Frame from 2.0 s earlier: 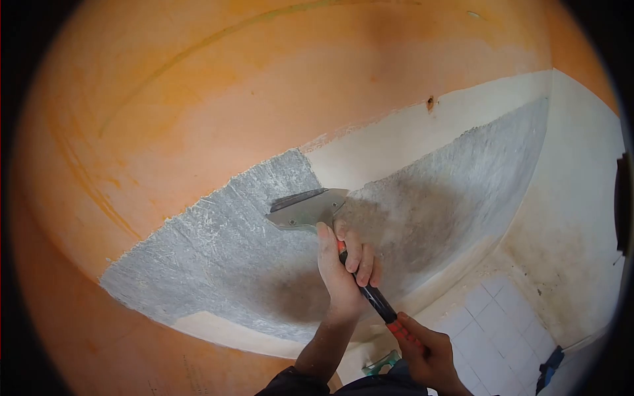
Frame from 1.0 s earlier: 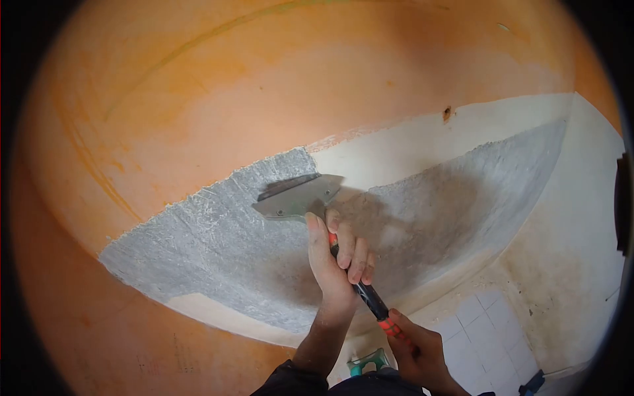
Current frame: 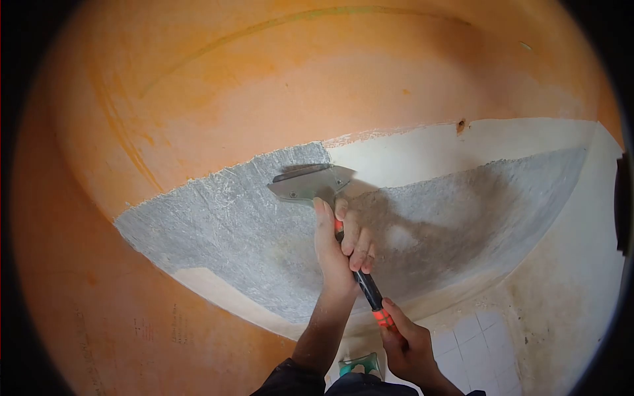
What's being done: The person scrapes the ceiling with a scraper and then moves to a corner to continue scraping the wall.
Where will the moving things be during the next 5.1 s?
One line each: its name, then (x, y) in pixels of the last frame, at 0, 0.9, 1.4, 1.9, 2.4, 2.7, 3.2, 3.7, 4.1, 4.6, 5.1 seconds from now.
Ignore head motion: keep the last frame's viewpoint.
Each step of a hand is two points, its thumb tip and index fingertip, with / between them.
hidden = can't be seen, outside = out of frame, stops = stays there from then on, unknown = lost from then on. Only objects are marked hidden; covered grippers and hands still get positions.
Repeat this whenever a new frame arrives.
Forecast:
wide metal scraper with black and orange handle: (344, 243) (344, 244) (339, 241) (338, 235) (340, 233) (337, 232) (339, 228) (340, 226) (351, 275) (352, 271) (347, 270)
left hand: (314, 209)/(344, 219) (312, 212)/(342, 217) (308, 206)/(339, 211) (305, 200)/(335, 206) (304, 196)/(336, 202) (304, 195)/(334, 199) (301, 191)/(333, 199) (304, 190)/(337, 197) (325, 238)/(352, 248) (326, 233)/(352, 244) (325, 232)/(349, 246)
right hand: (384, 331)/(388, 298) (387, 343)/(389, 304) (383, 337)/(381, 303) (383, 334)/(380, 300) (384, 338)/(385, 294) (381, 337)/(382, 294) (384, 339)/(383, 296) (386, 333)/(386, 292) (370, 347)/(380, 318) (373, 348)/(383, 326) (374, 351)/(380, 329)

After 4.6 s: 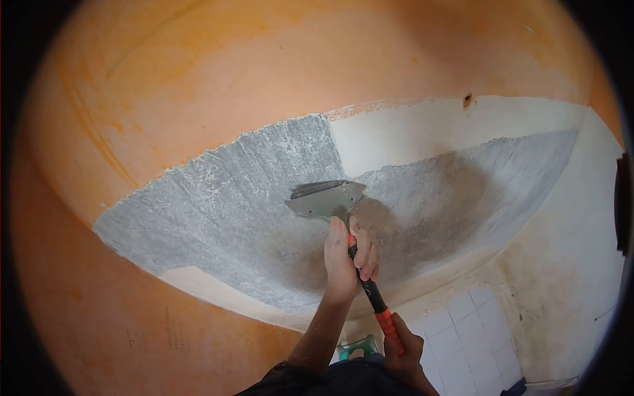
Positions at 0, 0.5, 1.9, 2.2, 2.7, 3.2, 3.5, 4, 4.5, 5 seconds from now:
wide metal scraper with black and orange handle: (357, 259) (352, 259) (347, 263) (305, 275) (247, 298) (237, 298) (234, 296) stops
left hand: (327, 219)/(358, 231) (326, 219)/(356, 233) (322, 224)/(349, 233) (282, 252)/(297, 246) (225, 283)/(237, 275) (213, 286)/(229, 284) (212, 283)/(225, 283) stops
right hand: (382, 339)/(391, 315) (385, 342)/(390, 319) (366, 347)/(379, 313) (356, 346)/(340, 328) (292, 334)/(288, 330) (280, 333)/(278, 333) (280, 331)/(281, 331) stops

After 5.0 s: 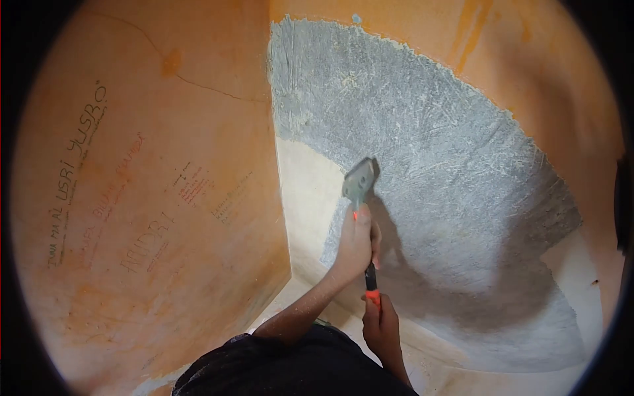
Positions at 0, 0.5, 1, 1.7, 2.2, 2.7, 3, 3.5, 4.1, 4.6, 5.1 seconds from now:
wide metal scraper with black and orange handle: (365, 235) (367, 231) (360, 228) (360, 227) (359, 227) (358, 226) (358, 227) (358, 227) (355, 222) (350, 217) (345, 213)
left hand: (363, 207)/(371, 223) (359, 196)/(371, 219) (355, 196)/(366, 218) (355, 195)/(365, 217) (355, 193)/(365, 220) (353, 194)/(365, 212) (353, 194)/(364, 213) (348, 191)/(360, 216) (344, 187)/(358, 205) (339, 183)/(354, 201) (333, 178)/(349, 198)
right hand: (369, 304)/(365, 301) (378, 302)/(375, 296) (365, 303)/(364, 297) (364, 302)/(363, 296) (363, 302)/(363, 296) (365, 302)/(366, 295) (365, 302)/(368, 294) (364, 301)/(365, 292) (361, 296)/(362, 287) (359, 293)/(361, 282) (357, 291)/(359, 279)

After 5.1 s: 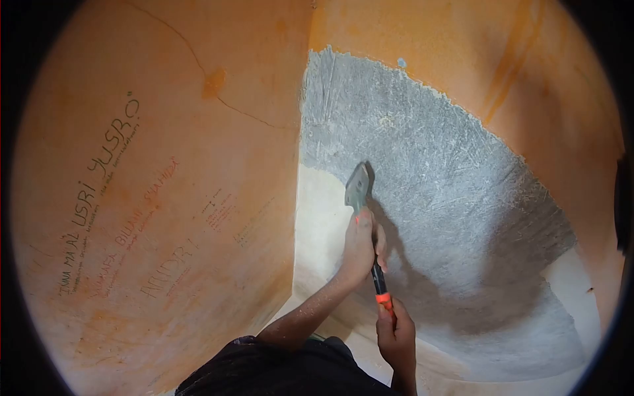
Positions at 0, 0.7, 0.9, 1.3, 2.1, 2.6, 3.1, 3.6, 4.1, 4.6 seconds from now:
wide metal scraper with black and orange handle: (371, 241) (357, 227) (358, 229) (360, 234) (355, 232) (351, 227) (347, 224) (344, 224) (339, 220) (330, 214)
left hand: (363, 209)/(376, 227) (345, 195)/(361, 210) (349, 196)/(364, 212) (347, 204)/(363, 219) (340, 197)/(357, 211) (334, 192)/(351, 205) (327, 190)/(348, 203) (328, 190)/(349, 202) (323, 187)/(342, 200) (316, 183)/(335, 195)
right hand: (381, 312)/(380, 301) (371, 304)/(374, 290) (371, 302)/(374, 289) (373, 305)/(375, 293) (363, 301)/(367, 286) (363, 301)/(369, 280) (361, 297)/(367, 274) (362, 295)/(367, 271) (358, 292)/(365, 265) (349, 285)/(355, 258)

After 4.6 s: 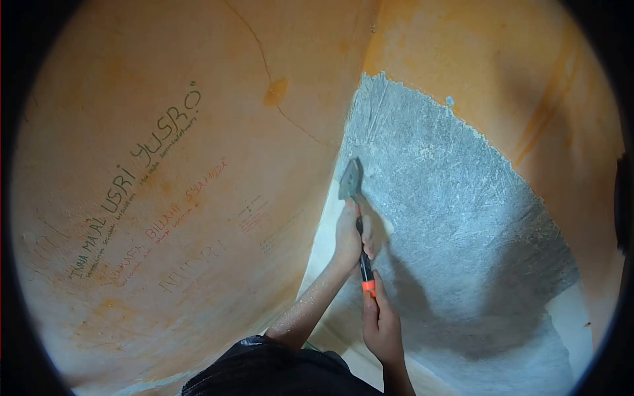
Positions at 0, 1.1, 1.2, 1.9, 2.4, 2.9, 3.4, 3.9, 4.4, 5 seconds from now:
wide metal scraper with black and orange handle: (361, 233) (403, 290) (411, 295) (410, 283) (407, 283) (404, 281) (408, 283) (406, 278) (403, 274) (397, 267)
left hand: (351, 201)/(367, 215) (409, 259)/(412, 277) (417, 266)/(420, 283) (410, 254)/(417, 269) (409, 255)/(414, 275) (407, 253)/(413, 268) (408, 249)/(412, 272) (403, 246)/(410, 269) (398, 243)/(409, 258) (391, 235)/(404, 252)
right hand: (370, 302)/(378, 277) (392, 358)/(406, 335) (397, 360)/(409, 339) (408, 348)/(415, 328) (405, 347)/(412, 326) (399, 343)/(407, 323) (402, 344)/(409, 325) (399, 347)/(408, 328) (398, 344)/(406, 326) (395, 339)/(403, 319)

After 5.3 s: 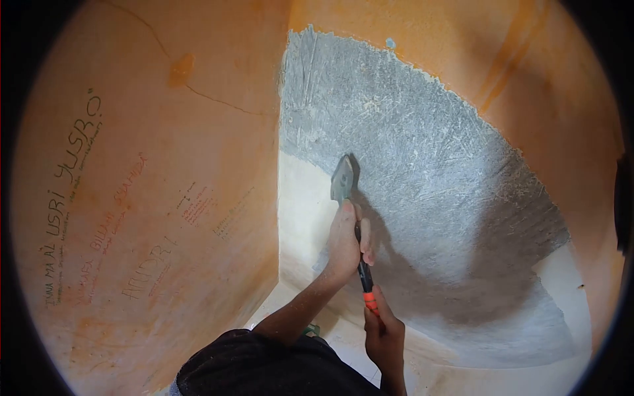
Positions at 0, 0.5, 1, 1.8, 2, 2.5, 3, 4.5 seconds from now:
wide metal scraper with black and orange handle: (358, 236) (354, 232) (347, 229) (345, 226) (342, 225) (338, 221) (332, 216) (309, 204)
left hand: (342, 203)/(361, 221) (339, 199)/(356, 217) (333, 196)/(352, 212) (327, 195)/(348, 205) (324, 192)/(346, 203) (323, 188)/(343, 200) (314, 182)/(335, 193) (295, 172)/(314, 183)
right hand: (368, 314)/(375, 290) (366, 315)/(373, 290) (361, 312)/(368, 286) (357, 310)/(363, 285) (355, 306)/(361, 282) (353, 304)/(358, 278) (350, 301)/(355, 275) (327, 285)/(331, 255)

